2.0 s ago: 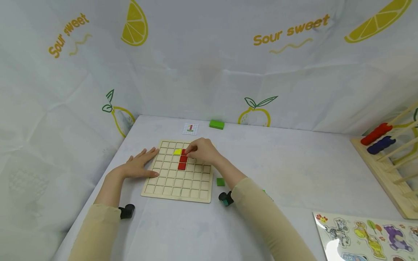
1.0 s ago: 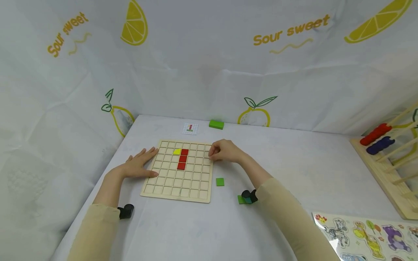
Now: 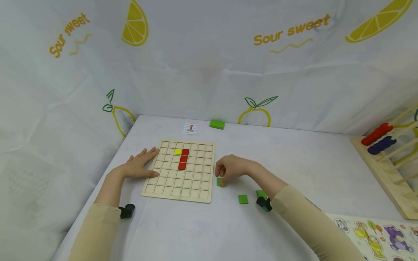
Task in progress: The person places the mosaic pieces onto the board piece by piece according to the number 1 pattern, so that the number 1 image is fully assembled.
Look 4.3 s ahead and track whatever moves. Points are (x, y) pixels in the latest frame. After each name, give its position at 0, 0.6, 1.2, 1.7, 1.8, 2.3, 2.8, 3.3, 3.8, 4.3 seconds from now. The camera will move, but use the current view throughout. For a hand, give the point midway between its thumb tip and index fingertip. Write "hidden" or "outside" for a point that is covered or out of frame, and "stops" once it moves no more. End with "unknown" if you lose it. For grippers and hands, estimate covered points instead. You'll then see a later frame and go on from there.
green square mosaic tile: (220, 182) (220, 182) (220, 182) (220, 181) (220, 181) (220, 180) (213, 175) (200, 172) (185, 167) (177, 167)
right hand: (224, 182) (225, 183) (225, 184) (226, 183) (226, 182) (225, 180) (218, 175) (204, 171) (191, 167) (181, 167)

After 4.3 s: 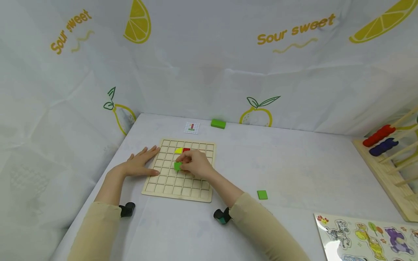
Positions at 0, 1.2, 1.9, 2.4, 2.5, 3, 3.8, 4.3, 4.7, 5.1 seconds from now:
right hand: (183, 166) (178, 171) (177, 171) (181, 168) (184, 166) (207, 161) (235, 184) (244, 193) (248, 199) (249, 200)

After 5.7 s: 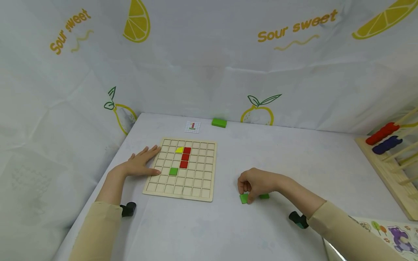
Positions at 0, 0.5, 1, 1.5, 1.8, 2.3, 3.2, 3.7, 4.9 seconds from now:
green square mosaic tile: (244, 199) (245, 198) (243, 196) (233, 188) (225, 181) (216, 170) (194, 166) (183, 169) (180, 172)
right hand: (251, 200) (252, 200) (248, 197) (237, 188) (231, 181) (221, 170) (198, 166) (189, 167) (186, 171)

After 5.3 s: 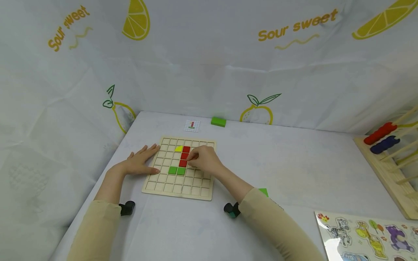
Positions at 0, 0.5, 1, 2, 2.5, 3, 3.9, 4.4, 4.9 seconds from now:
green square mosaic tile: (264, 192) (264, 192) (264, 192) (264, 192) (264, 192) (263, 193) (263, 192) (259, 189) (251, 183)
right hand: (192, 163) (216, 157) (241, 162) (265, 186) (269, 191) (270, 195) (271, 192) (266, 189) (258, 184)

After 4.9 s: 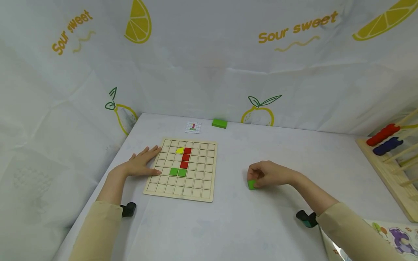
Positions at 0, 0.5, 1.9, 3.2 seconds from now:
green square mosaic tile: (251, 185) (241, 177) (204, 166) (191, 173)
right hand: (259, 185) (247, 177) (209, 167) (196, 171)

